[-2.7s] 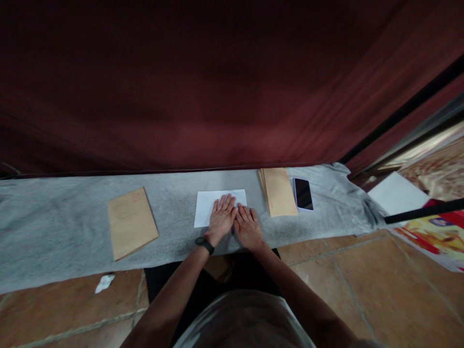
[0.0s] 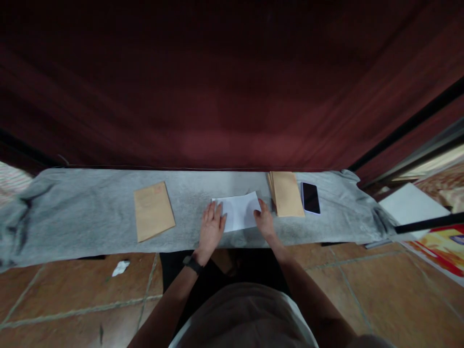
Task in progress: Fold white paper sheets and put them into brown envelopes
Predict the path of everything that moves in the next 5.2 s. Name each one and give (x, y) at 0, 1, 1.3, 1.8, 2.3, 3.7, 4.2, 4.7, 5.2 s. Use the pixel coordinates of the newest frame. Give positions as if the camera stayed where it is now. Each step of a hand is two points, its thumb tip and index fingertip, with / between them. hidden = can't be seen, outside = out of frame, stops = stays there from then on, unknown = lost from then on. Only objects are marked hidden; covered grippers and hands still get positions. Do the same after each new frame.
folded white paper sheet: (236, 212) (237, 212) (237, 212) (238, 213) (235, 213) (237, 212) (236, 212) (237, 213) (236, 189)
left hand: (226, 217)/(222, 205) (232, 214)/(232, 201) (231, 212)/(230, 201) (237, 218)/(234, 205) (228, 225)/(223, 211) (229, 217)/(226, 204) (233, 226)/(230, 213) (226, 229)/(220, 214) (213, 225)/(207, 211)
right hand: (258, 212)/(256, 199) (244, 211)/(243, 203) (242, 210)/(242, 200) (244, 210)/(246, 199) (250, 212)/(253, 201) (246, 229)/(249, 216) (242, 221)/(243, 209) (258, 214)/(261, 209) (256, 195)/(255, 195)

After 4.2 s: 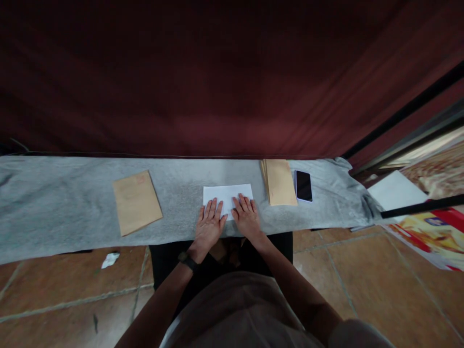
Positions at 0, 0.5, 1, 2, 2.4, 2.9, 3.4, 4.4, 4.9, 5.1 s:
folded white paper sheet: (228, 202) (228, 203) (226, 179) (220, 205) stops
left hand: (224, 217)/(222, 203) (217, 219)/(210, 204) (203, 216)/(196, 202) (237, 198)/(239, 188) (220, 194)/(222, 184) (230, 196)/(234, 187) (223, 234)/(227, 217) (207, 220)/(207, 204) (210, 234)/(215, 219) (206, 230)/(215, 220)
right hand: (234, 211)/(234, 199) (251, 203)/(253, 198) (247, 185)/(247, 185) (235, 226)/(227, 217) (236, 227)/(226, 218) (233, 232)/(224, 223) (233, 220)/(228, 209) (235, 230)/(234, 211) stops

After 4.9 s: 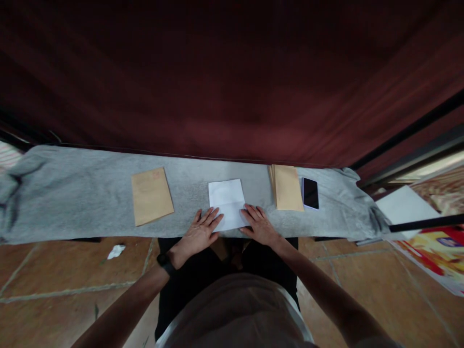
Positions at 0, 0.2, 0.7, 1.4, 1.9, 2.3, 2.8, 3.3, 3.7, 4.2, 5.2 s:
left hand: (217, 232)/(223, 218) (214, 228)/(222, 219) (217, 234)/(224, 224) (208, 227)/(220, 218) (214, 215)/(216, 216) (213, 225)/(219, 221) (213, 228)/(219, 225) (214, 207)/(214, 213) (214, 201)/(211, 205) (214, 197)/(210, 200) (213, 197)/(208, 199)
right hand: (242, 230)/(242, 213) (242, 230)/(241, 213) (250, 231)/(238, 223) (250, 225)/(239, 219) (245, 214)/(244, 213) (245, 218)/(240, 216) (248, 225)/(242, 223) (245, 207)/(244, 208) (243, 201)/(245, 203) (242, 196)/(247, 195) (228, 213)/(229, 199)

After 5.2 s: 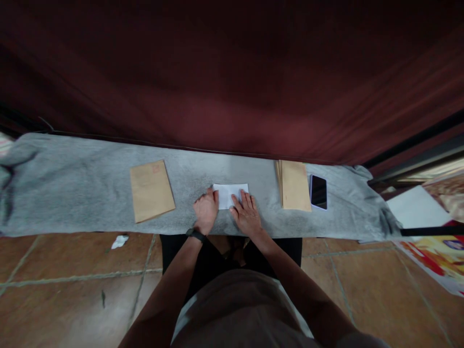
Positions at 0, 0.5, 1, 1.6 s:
left hand: (216, 193)/(211, 194) (243, 208)/(239, 193) (224, 206)/(220, 192) (219, 203)/(218, 193)
right hand: (232, 210)/(233, 196) (237, 211)/(235, 196) (244, 204)/(246, 192) (231, 213)/(234, 199)

